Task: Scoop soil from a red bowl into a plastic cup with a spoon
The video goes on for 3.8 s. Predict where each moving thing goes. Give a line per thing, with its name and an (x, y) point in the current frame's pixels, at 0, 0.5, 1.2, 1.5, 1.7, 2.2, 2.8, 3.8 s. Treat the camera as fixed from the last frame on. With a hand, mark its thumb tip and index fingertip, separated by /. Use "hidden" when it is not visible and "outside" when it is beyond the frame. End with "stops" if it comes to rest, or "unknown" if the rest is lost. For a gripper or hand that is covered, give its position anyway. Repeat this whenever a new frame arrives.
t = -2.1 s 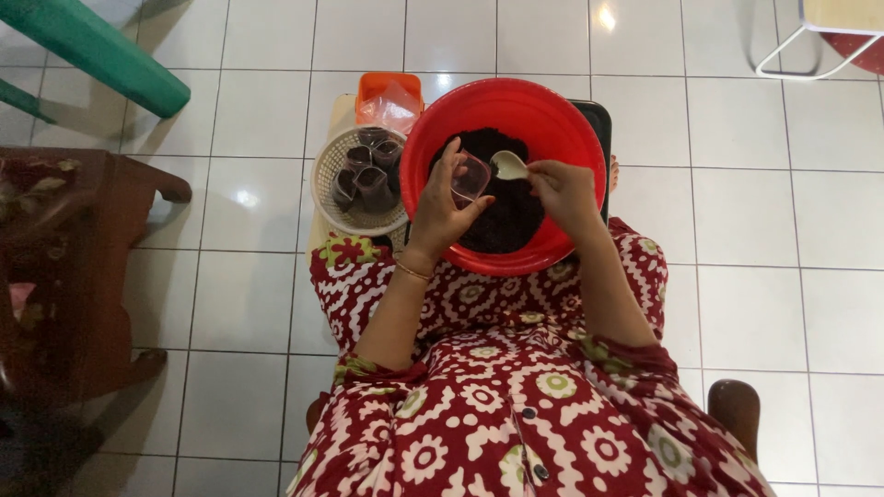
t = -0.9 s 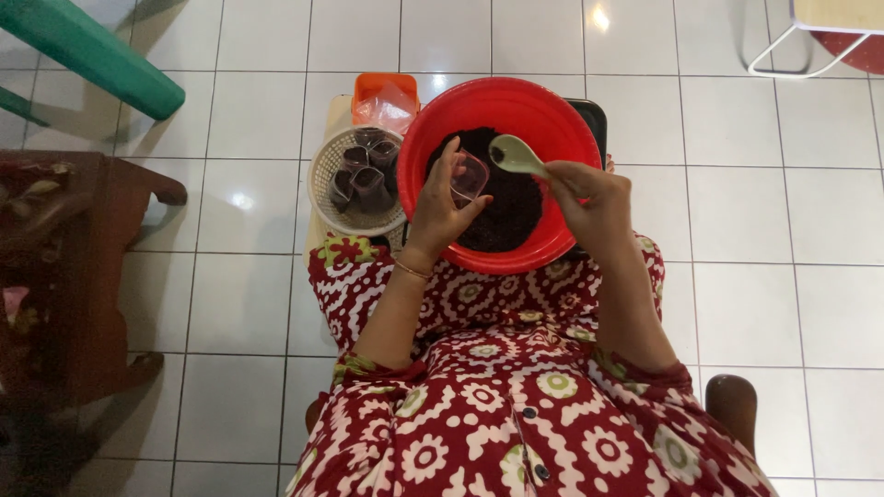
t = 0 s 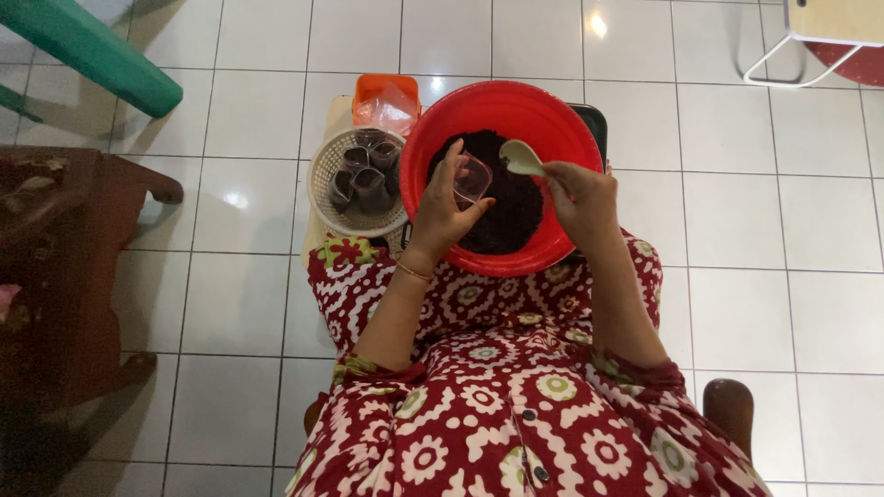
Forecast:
pale green plastic spoon: (526, 162) (517, 177) (515, 162) (512, 179) (509, 191) (516, 152) (526, 185) (516, 173)
right hand: (549, 178)/(541, 167) (526, 192)/(521, 187) (535, 186)/(528, 177) (522, 191)/(517, 187) (521, 198)/(517, 191) (537, 177)/(530, 168) (543, 194)/(537, 187) (533, 188)/(525, 181)

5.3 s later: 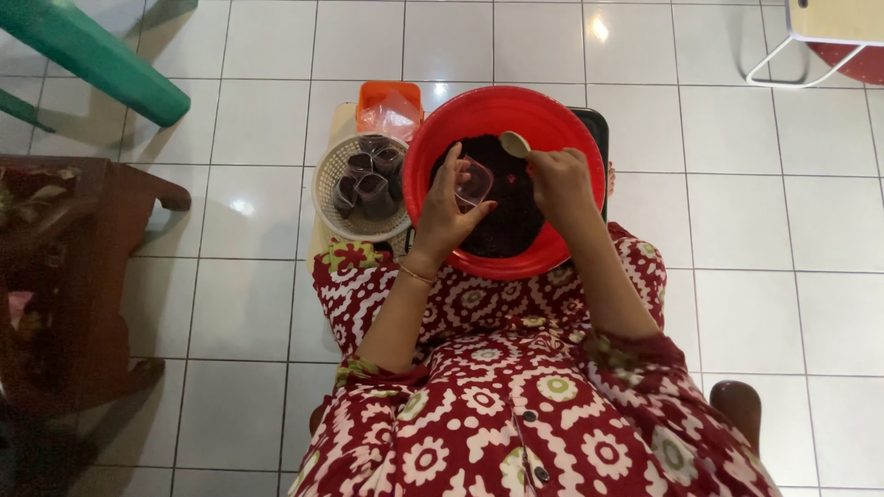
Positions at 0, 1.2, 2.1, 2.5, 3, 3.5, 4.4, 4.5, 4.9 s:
pale green plastic spoon: (518, 148) (519, 194) (502, 189) (518, 161) (509, 184) (524, 160) (517, 159) (517, 160) (524, 142)
right hand: (534, 169)/(527, 159) (530, 204)/(523, 199) (514, 196)/(508, 188) (544, 184)/(534, 168) (518, 197)/(510, 191) (550, 178)/(540, 168) (536, 172)/(529, 162) (543, 177)/(534, 164) (523, 170)/(523, 155)

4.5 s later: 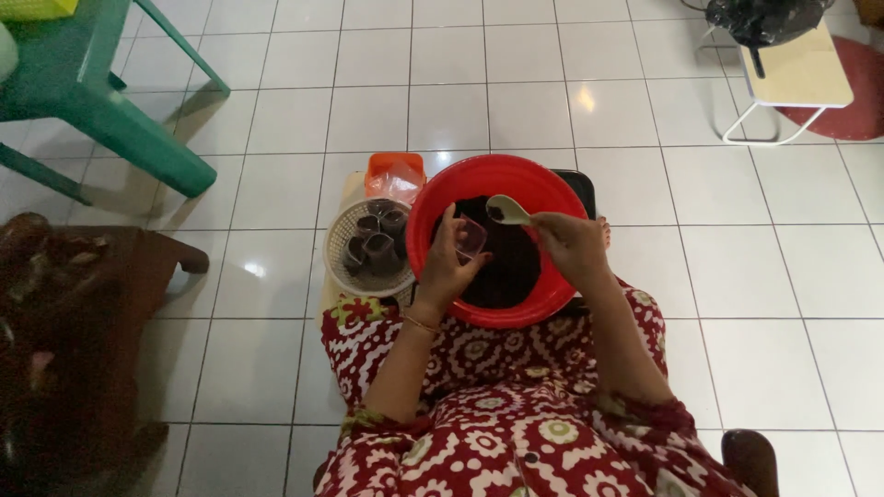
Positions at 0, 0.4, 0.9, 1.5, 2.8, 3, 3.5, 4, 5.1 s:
pale green plastic spoon: (514, 214) (521, 199) (517, 222) (521, 216) (529, 237) (530, 220) (539, 239) (534, 229) (533, 220)
right hand: (539, 229)/(530, 217) (522, 224)/(520, 211) (533, 236)/(525, 228) (533, 234)/(526, 227) (544, 244)/(538, 240) (555, 235)/(545, 224) (542, 259)/(541, 251) (552, 241)/(545, 233) (550, 234)/(545, 225)

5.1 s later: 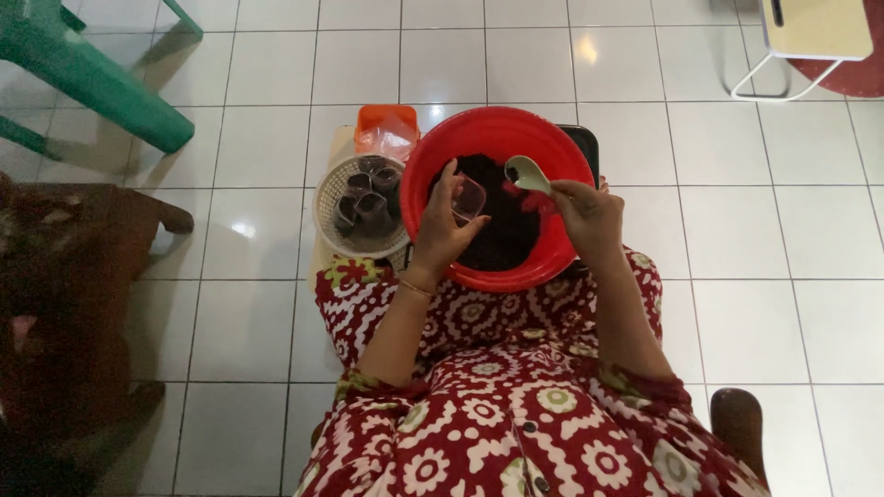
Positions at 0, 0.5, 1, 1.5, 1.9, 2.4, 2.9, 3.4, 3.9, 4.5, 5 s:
pale green plastic spoon: (533, 178) (523, 210) (533, 188) (503, 194) (521, 188) (530, 205) (529, 200) (510, 190) (519, 179) (516, 192) (502, 187)
right hand: (551, 193)/(545, 184) (535, 223)/(534, 222) (553, 201)/(544, 192) (515, 210)/(508, 207) (543, 199)/(534, 193) (541, 215)/(537, 213) (552, 210)/(542, 204) (522, 201)/(515, 201) (546, 195)/(536, 186) (526, 207)/(522, 204) (511, 197)/(508, 191)

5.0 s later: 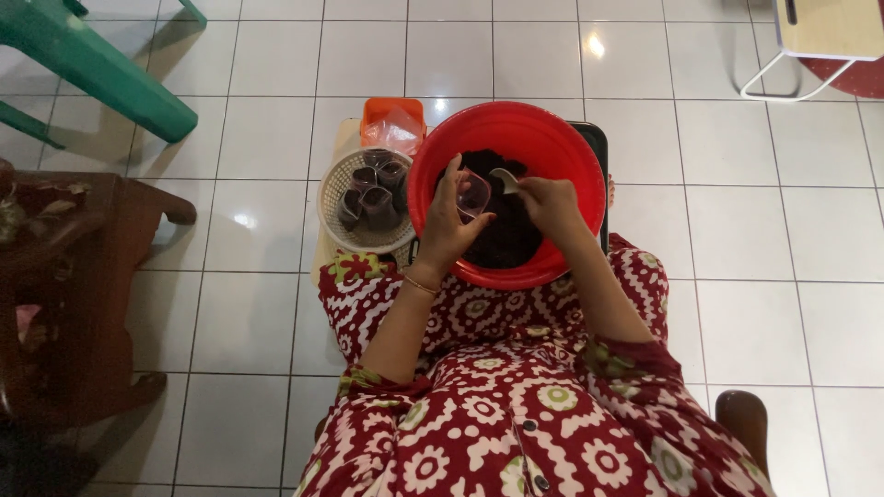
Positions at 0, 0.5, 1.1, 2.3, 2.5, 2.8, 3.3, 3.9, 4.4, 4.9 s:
pale green plastic spoon: (508, 182) (524, 165) (533, 166) (516, 179) (513, 190) (522, 175) (519, 166) (509, 172) (529, 171) (528, 183)
right hand: (517, 193)/(514, 187) (543, 185)/(533, 177) (548, 191)/(543, 183) (533, 197)/(526, 188) (525, 202)/(521, 194) (546, 193)/(540, 180) (530, 181)/(525, 176) (532, 191)/(526, 177) (540, 184)/(533, 179) (546, 193)/(542, 184)

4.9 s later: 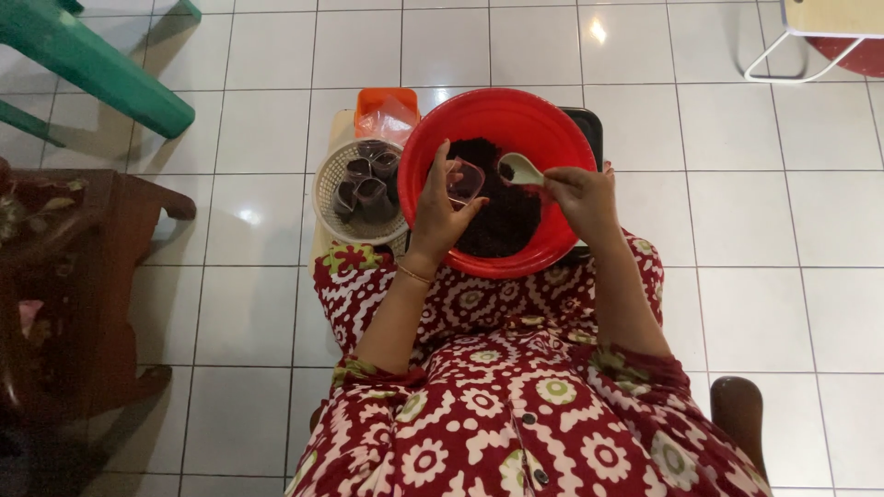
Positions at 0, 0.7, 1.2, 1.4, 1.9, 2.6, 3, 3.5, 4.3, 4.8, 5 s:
pale green plastic spoon: (525, 173) (518, 157) (514, 169) (509, 178) (511, 153) (518, 165) (492, 165) (525, 185) (538, 178) (556, 173) (553, 199)
small clear plastic cup: (464, 181) (462, 181) (456, 184) (455, 183) (473, 174) (456, 186) (457, 184) (467, 182) (480, 181) stops
left hand: (487, 202)/(446, 143) (490, 203)/(448, 142) (479, 212)/(446, 140) (477, 214)/(445, 141) (492, 199)/(457, 134) (477, 217)/(443, 143) (476, 216)/(438, 145) (491, 207)/(469, 171) (506, 204)/(477, 164) (510, 200)/(482, 165) (507, 196)/(478, 165)
right hand: (543, 183)/(539, 174) (530, 168)/(527, 163) (529, 185)/(521, 175) (526, 187)/(518, 177) (539, 174)/(531, 161) (536, 183)/(530, 175) (504, 175)/(501, 168) (537, 201)/(536, 196) (559, 190)/(551, 180) (566, 192)/(561, 188) (566, 219)/(563, 214)

